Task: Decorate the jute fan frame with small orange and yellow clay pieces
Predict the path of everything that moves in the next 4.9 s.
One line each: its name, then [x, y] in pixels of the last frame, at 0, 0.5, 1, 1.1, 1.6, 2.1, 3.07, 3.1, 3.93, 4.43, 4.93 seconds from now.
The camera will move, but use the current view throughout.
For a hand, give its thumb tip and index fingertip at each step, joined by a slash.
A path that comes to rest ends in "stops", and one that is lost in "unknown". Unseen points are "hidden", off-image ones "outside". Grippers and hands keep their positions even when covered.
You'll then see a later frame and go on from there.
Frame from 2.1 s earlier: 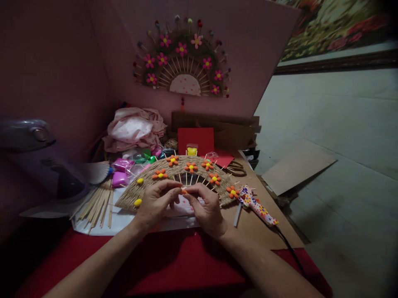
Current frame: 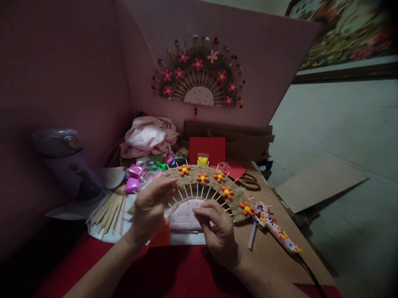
small orange clay piece: [176, 183] [159, 176] [159, 176] [162, 178] [154, 175] [161, 179] [174, 187] [174, 187] [173, 189] hidden hidden
left hand: [176, 189]/[177, 182] [164, 177]/[161, 171] [161, 174]/[164, 177] [165, 177]/[165, 175] [157, 172]/[160, 175] [163, 175]/[166, 174] [173, 184]/[175, 185] [173, 184]/[175, 187] [172, 185]/[172, 187] [144, 169]/[145, 169] unknown
right hand: [200, 216]/[192, 213] [199, 217]/[192, 214] [198, 219]/[191, 216] [198, 219]/[191, 216] [198, 221]/[191, 217] [196, 222]/[188, 218] [180, 189]/[175, 188] [180, 189]/[175, 188] [175, 190]/[173, 189] [170, 183]/[168, 183] [157, 190]/[155, 192]

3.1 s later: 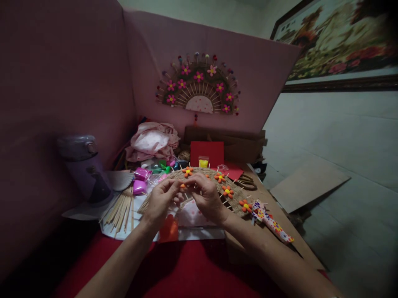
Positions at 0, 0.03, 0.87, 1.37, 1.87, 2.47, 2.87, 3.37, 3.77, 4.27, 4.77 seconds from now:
left hand: [182, 183]/[183, 185] [183, 183]/[184, 186] [182, 184]/[181, 186] [156, 170]/[156, 170] unknown
right hand: [188, 188]/[184, 187] [188, 188]/[184, 186] [184, 189]/[182, 188] [179, 183]/[177, 182] [165, 190]/[164, 192] [163, 195]/[163, 196] [161, 206]/[162, 205] [167, 185]/[164, 186] [163, 184]/[161, 187] [171, 177]/[166, 179] [165, 185]/[161, 185]

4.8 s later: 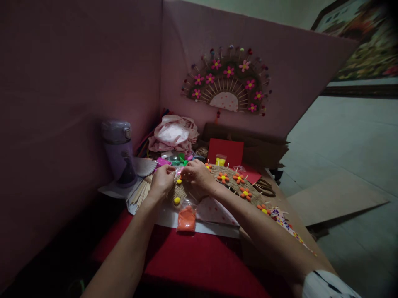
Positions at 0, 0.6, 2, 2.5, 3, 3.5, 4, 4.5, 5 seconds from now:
left hand: [174, 172]/[175, 170] [179, 174]/[179, 174] [211, 183]/[209, 180] [212, 185]/[209, 182] [213, 187]/[210, 185] [214, 188]/[210, 184] [214, 190]/[210, 185] [207, 179]/[206, 176] [208, 180]/[206, 178]
right hand: [184, 176]/[181, 176] [184, 176]/[183, 175] [213, 185]/[209, 185] [213, 188]/[211, 186] [213, 189]/[211, 190] [213, 192]/[210, 191] [213, 195]/[209, 195] [222, 182]/[219, 182] [223, 184]/[216, 178]

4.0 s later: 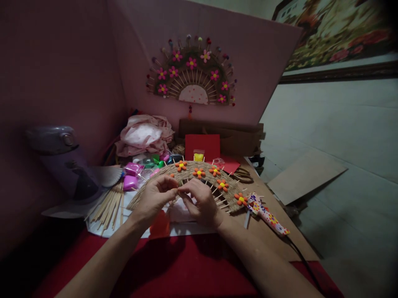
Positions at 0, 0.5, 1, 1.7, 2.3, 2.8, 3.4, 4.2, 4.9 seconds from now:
left hand: [182, 190]/[178, 186] [172, 179]/[174, 177] [174, 180]/[174, 178] [173, 179]/[174, 175] [175, 181]/[171, 177] [177, 181]/[173, 181] [173, 179]/[173, 182] [179, 185]/[179, 193] [179, 185]/[178, 193]
right hand: [182, 195]/[178, 196] [188, 180]/[186, 181] [189, 182]/[183, 177] [185, 180]/[182, 180] [193, 175]/[193, 179] [241, 168]/[241, 171] [227, 157]/[225, 162] [180, 190]/[178, 187] [181, 189]/[180, 189]

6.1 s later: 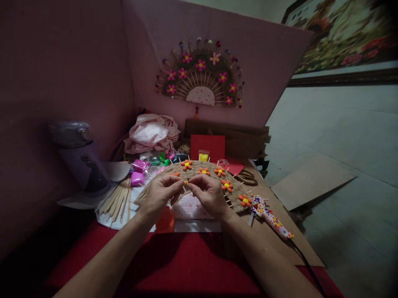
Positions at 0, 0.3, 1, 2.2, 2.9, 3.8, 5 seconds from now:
left hand: [185, 181]/[183, 186] [183, 180]/[182, 185] [183, 178]/[184, 190] [148, 173]/[150, 172] [153, 172]/[152, 173] stops
right hand: [188, 185]/[189, 186] [188, 185]/[186, 185] [188, 186]/[187, 185] [161, 176]/[160, 178] [160, 177]/[157, 180] [162, 183]/[157, 181] [164, 180]/[160, 176]

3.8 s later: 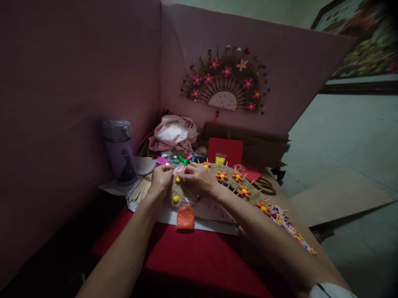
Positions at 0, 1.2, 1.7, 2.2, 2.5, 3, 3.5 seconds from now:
right hand: [184, 180]/[179, 177] [186, 177]/[182, 173] [201, 179]/[195, 174] [203, 217]/[204, 227] [203, 219]/[204, 227] [207, 217]/[205, 225] [209, 211]/[205, 212]

